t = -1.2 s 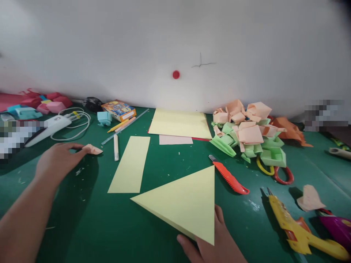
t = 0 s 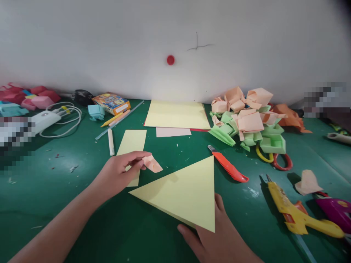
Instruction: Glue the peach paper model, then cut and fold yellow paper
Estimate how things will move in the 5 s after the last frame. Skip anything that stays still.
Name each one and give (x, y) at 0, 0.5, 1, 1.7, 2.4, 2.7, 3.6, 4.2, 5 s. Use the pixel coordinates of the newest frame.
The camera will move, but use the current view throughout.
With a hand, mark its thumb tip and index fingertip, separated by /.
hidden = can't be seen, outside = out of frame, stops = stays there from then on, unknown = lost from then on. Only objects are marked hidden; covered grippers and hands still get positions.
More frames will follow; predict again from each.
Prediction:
small folded peach paper piece: (152, 164) (162, 165) (155, 161) (149, 169) (145, 157) (120, 140) (97, 146) (97, 146) (94, 147)
left hand: (144, 162)/(149, 157) (154, 170)/(154, 169) (147, 164)/(148, 162) (140, 166)/(144, 169) (138, 159)/(142, 158) (117, 144)/(118, 144) (97, 152)/(93, 153) (93, 147)/(91, 149) (98, 145)/(93, 148)

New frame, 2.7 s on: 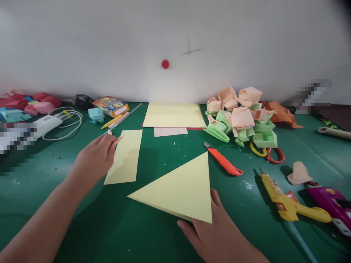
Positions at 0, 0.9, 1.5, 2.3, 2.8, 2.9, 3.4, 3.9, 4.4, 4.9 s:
small folded peach paper piece: (119, 139) (98, 146) (98, 146) (95, 147) (97, 149) (97, 150) (100, 152) (99, 149) (93, 142) (93, 140)
left hand: (117, 144)/(118, 143) (98, 153)/(94, 153) (94, 147)/(92, 149) (98, 145)/(94, 149) (96, 136)/(88, 145) (96, 136)/(90, 141) (102, 155)/(98, 153) (100, 152)/(94, 156) (95, 141)/(91, 144) (94, 142)/(88, 147)

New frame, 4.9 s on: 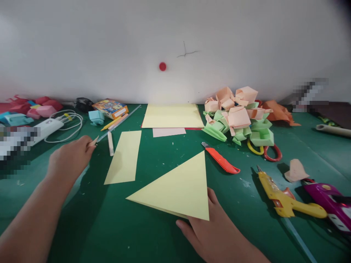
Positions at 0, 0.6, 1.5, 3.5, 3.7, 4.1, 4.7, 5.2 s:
small folded peach paper piece: (94, 142) (93, 139) (94, 146) hidden (94, 153) (89, 151) (80, 149) (71, 146)
right hand: (180, 220)/(172, 198) (181, 219)/(173, 199) (180, 219)/(173, 200) (181, 219)/(172, 201) (181, 220)/(172, 201) (181, 219)/(171, 201) (182, 221)/(171, 196) (178, 215)/(180, 207)

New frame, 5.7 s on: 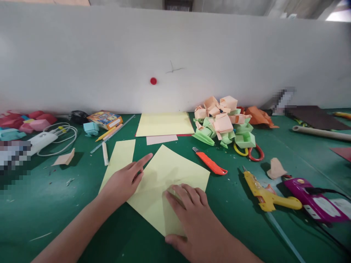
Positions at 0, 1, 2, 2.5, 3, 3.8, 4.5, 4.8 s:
yellow paper square with diagonal fold: (167, 187) (162, 176) (173, 184) (172, 184) (177, 185) (175, 183) stops
left hand: (141, 172)/(148, 154) (137, 169)/(140, 168) (147, 187)/(147, 187) (152, 188)/(152, 178) (168, 204)/(177, 187) (171, 201)/(178, 182) stops
right hand: (168, 236)/(163, 195) (175, 207)/(166, 197) (211, 193)/(205, 195) (197, 198)/(201, 207) (200, 196)/(189, 181) (183, 194)/(179, 177) (177, 179)/(174, 166) (177, 179)/(174, 167)

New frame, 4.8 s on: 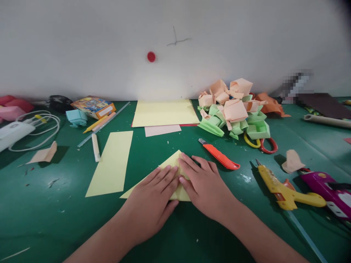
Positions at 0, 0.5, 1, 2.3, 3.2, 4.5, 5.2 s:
left hand: (178, 201)/(184, 177) (176, 202)/(183, 179) (175, 201)/(183, 178) (177, 211)/(182, 181) (113, 205)/(122, 178) (122, 211)/(135, 198) (122, 208)/(134, 200)

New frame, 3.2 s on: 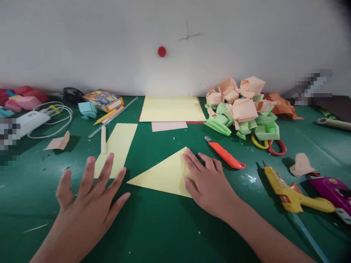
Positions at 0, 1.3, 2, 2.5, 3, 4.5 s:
left hand: (121, 192)/(129, 168) (129, 199)/(141, 188) (129, 196)/(139, 190) (112, 190)/(122, 183) (128, 198)/(140, 189) (110, 188)/(121, 179)

